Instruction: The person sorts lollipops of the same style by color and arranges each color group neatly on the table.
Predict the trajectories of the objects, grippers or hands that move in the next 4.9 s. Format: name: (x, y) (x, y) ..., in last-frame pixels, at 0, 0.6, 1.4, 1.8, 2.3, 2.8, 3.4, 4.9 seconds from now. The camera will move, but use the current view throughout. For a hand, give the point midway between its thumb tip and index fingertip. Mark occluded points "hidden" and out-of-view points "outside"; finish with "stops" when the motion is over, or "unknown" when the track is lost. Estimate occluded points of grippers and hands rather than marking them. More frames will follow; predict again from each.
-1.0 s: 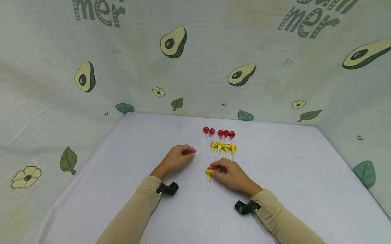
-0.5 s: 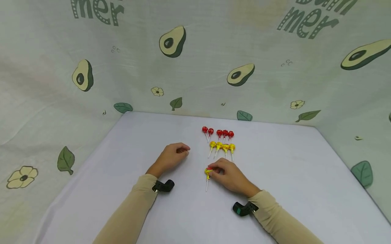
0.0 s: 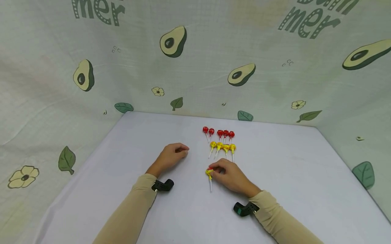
yellow lollipop: (210, 177) (210, 177) (213, 168) (214, 154) (210, 144) (208, 140) (207, 142) (205, 146)
right hand: (211, 173) (212, 174) (215, 165) (216, 151) (212, 140) (209, 137) (208, 141) (207, 142)

